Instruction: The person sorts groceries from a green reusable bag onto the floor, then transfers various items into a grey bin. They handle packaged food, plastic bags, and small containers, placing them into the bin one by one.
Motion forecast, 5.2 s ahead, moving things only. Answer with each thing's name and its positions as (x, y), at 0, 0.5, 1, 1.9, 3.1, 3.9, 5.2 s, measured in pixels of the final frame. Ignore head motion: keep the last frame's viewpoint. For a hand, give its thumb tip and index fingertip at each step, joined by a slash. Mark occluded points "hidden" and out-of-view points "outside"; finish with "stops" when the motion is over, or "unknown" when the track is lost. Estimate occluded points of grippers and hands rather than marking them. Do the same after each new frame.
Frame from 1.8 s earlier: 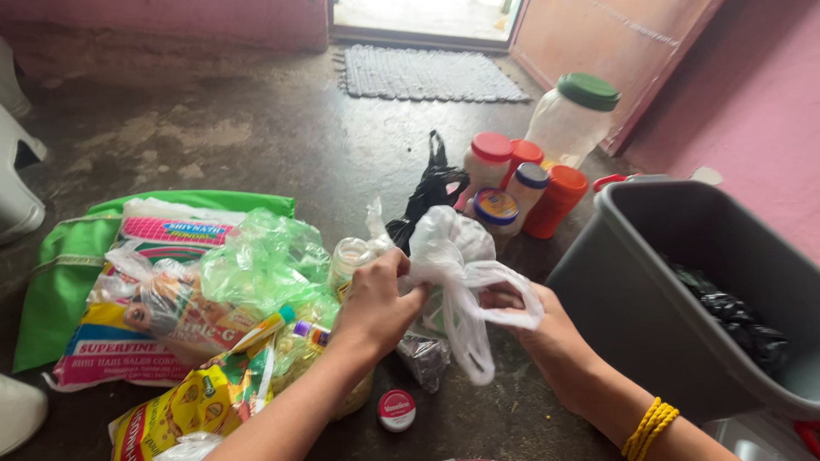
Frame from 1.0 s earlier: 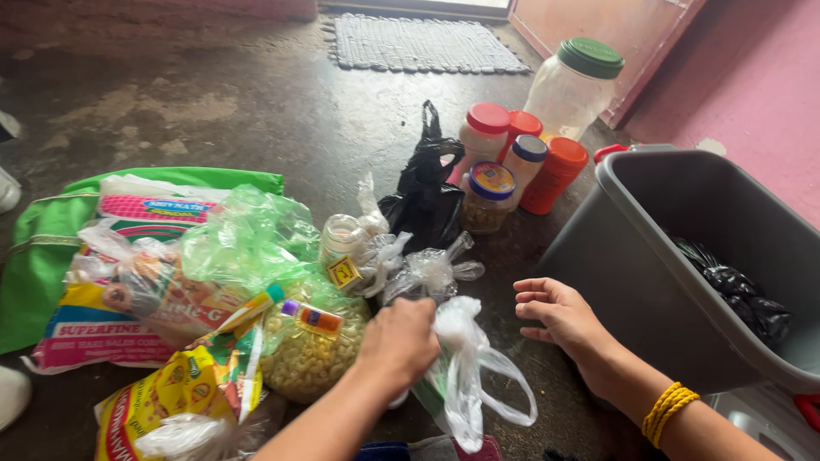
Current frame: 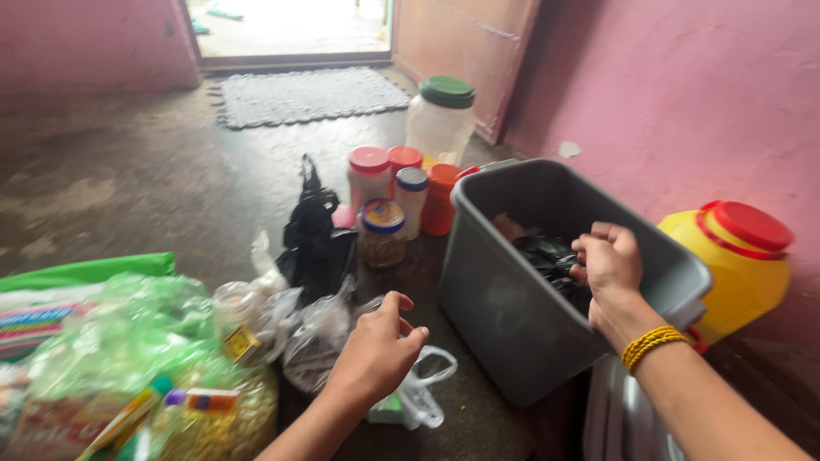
knotted black plastic bag of groceries: (551, 266) (551, 266) (556, 260) (586, 266) (669, 374) outside (372, 415)
left hand: (424, 331)/(405, 307) (517, 309)/(537, 253) (568, 276)/(541, 252) (552, 271)/(534, 266) (473, 360)/(476, 242) outside/(348, 427) (349, 401)/(345, 355)
right hand: (583, 237)/(590, 232) (600, 256)/(609, 251) (557, 279)/(565, 249) (604, 252)/(602, 255) (706, 159)/(752, 144) (438, 405)/(450, 380) (409, 349)/(423, 342)

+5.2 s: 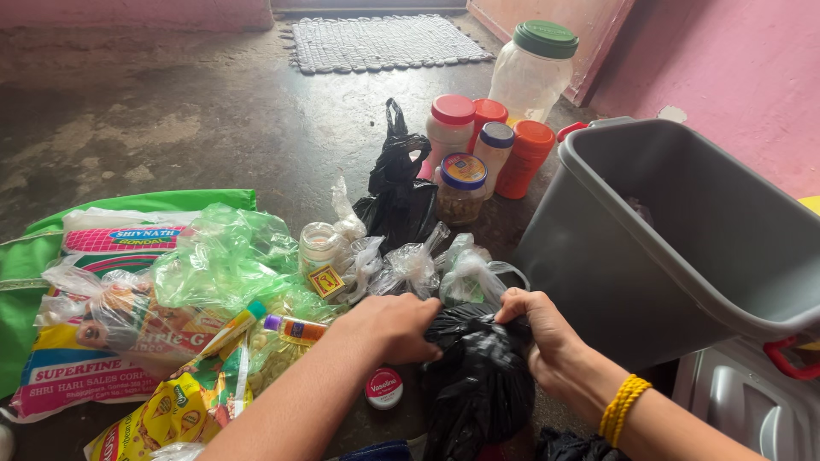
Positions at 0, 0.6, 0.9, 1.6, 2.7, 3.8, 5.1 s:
knotted black plastic bag of groceries: (477, 378) (473, 388) (480, 393) (481, 397) (477, 405) (481, 399) (486, 391)
left hand: (436, 359)/(429, 313) (482, 340)/(459, 319) (483, 363)/(470, 335) (484, 334)/(476, 331) (482, 347)/(485, 337) (477, 349)/(479, 341) (472, 330)/(482, 329)
right hand: (502, 315)/(518, 310) (508, 320)/(499, 313) (503, 342)/(521, 336) (513, 353)/(534, 355) (495, 371)/(502, 354) (496, 346)/(497, 330) (509, 341)/(507, 324)

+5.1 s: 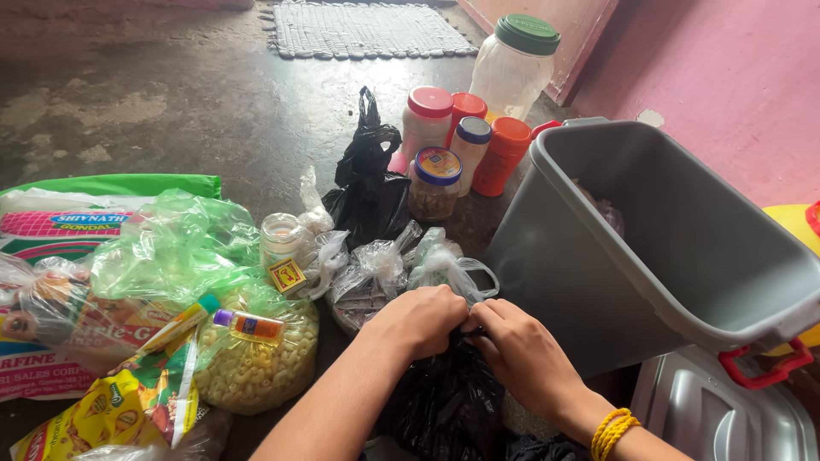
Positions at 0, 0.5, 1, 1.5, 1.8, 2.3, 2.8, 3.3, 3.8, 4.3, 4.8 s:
knotted black plastic bag of groceries: (448, 394) (425, 396) (431, 383) (436, 391) (442, 393) (431, 379) (441, 392) (427, 375) (427, 376) (425, 377) (405, 360)
left hand: (438, 330)/(449, 329) (428, 313)/(430, 312) (418, 311)/(418, 308) (441, 330)/(442, 326) (443, 322)/(440, 323) (422, 294)/(410, 294) (443, 316)/(448, 320) (375, 267)/(375, 255) (376, 317)/(383, 283) (407, 284)/(412, 254) (336, 261)/(323, 256)
right hand: (474, 343)/(472, 325) (448, 365)/(462, 353) (460, 358)/(456, 310) (466, 342)/(455, 323) (472, 335)/(467, 325) (459, 351)/(459, 349) (476, 341)/(467, 326) (464, 343)/(459, 347) (480, 315)/(471, 265) (468, 320)/(463, 293) (407, 352)/(420, 363)

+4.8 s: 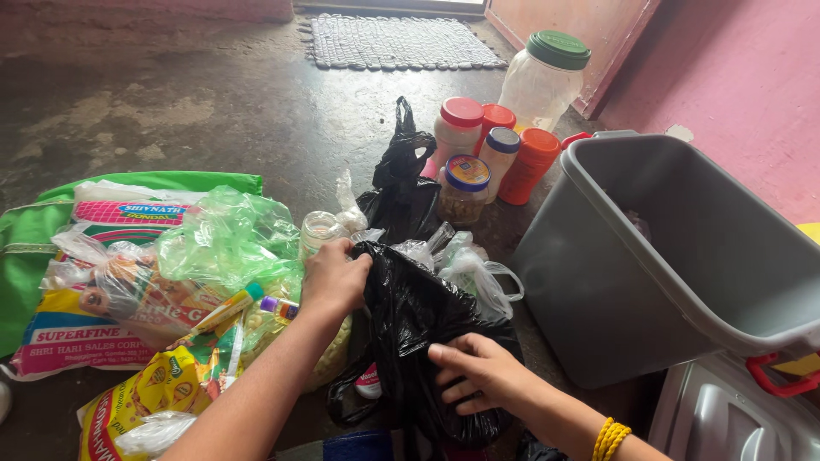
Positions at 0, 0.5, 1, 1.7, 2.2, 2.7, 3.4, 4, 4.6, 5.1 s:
knotted black plastic bag of groceries: (429, 352) (437, 389) (429, 341) (410, 322) (458, 349) (465, 353) (468, 357) (451, 355) (476, 353) (426, 324)
left hand: (368, 256)/(355, 251) (430, 358)/(427, 309) (391, 235)/(392, 222) (387, 229)/(378, 217) (370, 245)/(385, 221) (416, 291)/(449, 256) (403, 458)/(411, 448) (373, 319)/(398, 285) (505, 338)/(482, 278) (352, 245)/(309, 229)
right hand: (433, 343)/(443, 356) (453, 339)/(440, 326) (438, 355)/(433, 309) (421, 343)/(413, 306) (568, 321)/(556, 307) (521, 294)/(514, 284) (528, 310)/(532, 264) (531, 355)/(505, 309) (479, 248)/(474, 225) (564, 235)/(556, 220)

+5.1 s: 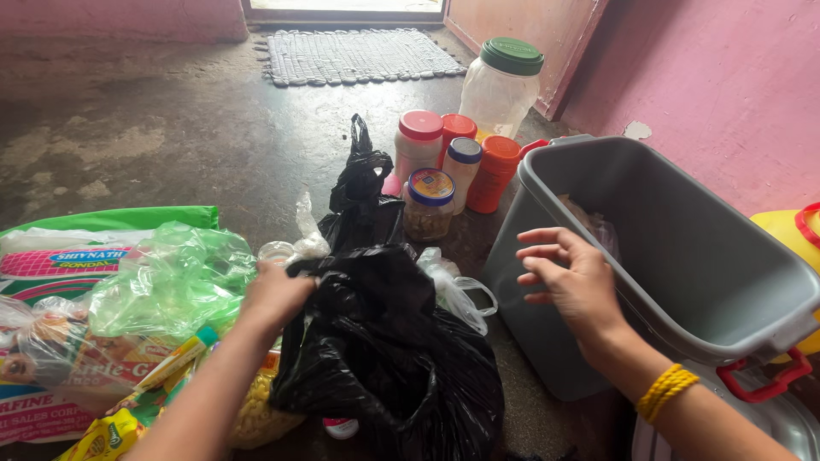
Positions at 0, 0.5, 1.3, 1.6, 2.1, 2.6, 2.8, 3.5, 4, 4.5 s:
knotted black plastic bag of groceries: (397, 359) (442, 417) (502, 393) stops
grey plastic bin with red handles: (634, 262) (634, 262) (648, 260) (626, 263) (614, 270) (612, 272) (609, 270) (607, 270) (606, 273) (602, 278)
left hand: (314, 278)/(267, 264) (510, 330)/(483, 276) (562, 316)/(539, 292) (561, 242)/(492, 229) (503, 272)/(465, 243) (500, 274)/(456, 242) (496, 276)/(453, 245) (495, 282)/(444, 249) (492, 286)/(437, 250) (492, 288)/(438, 253)
right hand: (530, 257)/(521, 240) (610, 203)/(609, 179) (582, 265)/(566, 235) (546, 316)/(528, 259) (584, 254)/(582, 251) (606, 299)/(606, 289) (614, 324)/(615, 320) (602, 341)/(599, 330) (604, 347)/(617, 341) (605, 351)/(610, 345)

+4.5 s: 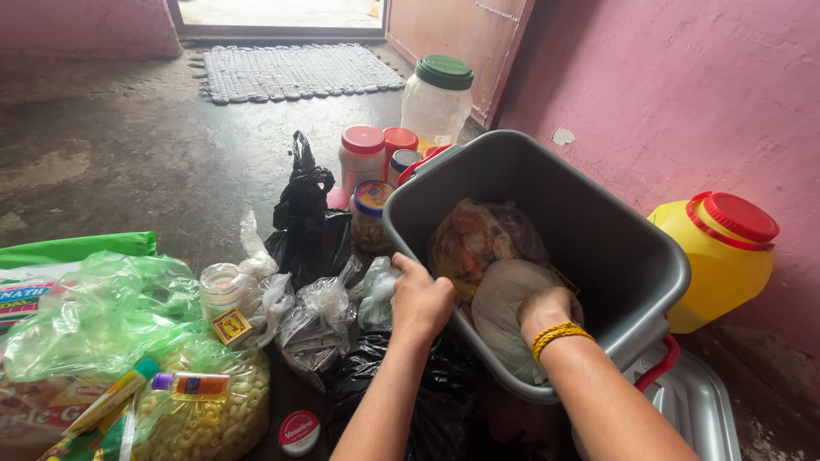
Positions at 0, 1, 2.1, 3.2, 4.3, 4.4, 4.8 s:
grey plastic bin with red handles: (533, 266) (556, 246) (564, 274) (543, 249) stops
knotted white bag of flour: (515, 316) (540, 295) (559, 161) (368, 385) (373, 332) stops
left hand: (439, 285)/(387, 255) (476, 248)/(421, 230) (491, 241)/(438, 232) (372, 351)/(360, 319) (388, 361)/(386, 343) (393, 355)/(391, 340) (416, 357)/(399, 340)
right hand: (546, 333)/(551, 327) (556, 300)/(556, 298) (659, 132)/(637, 123) (382, 310)/(387, 310) (438, 300)/(434, 300) (437, 299)/(432, 300) (488, 225)/(473, 216)

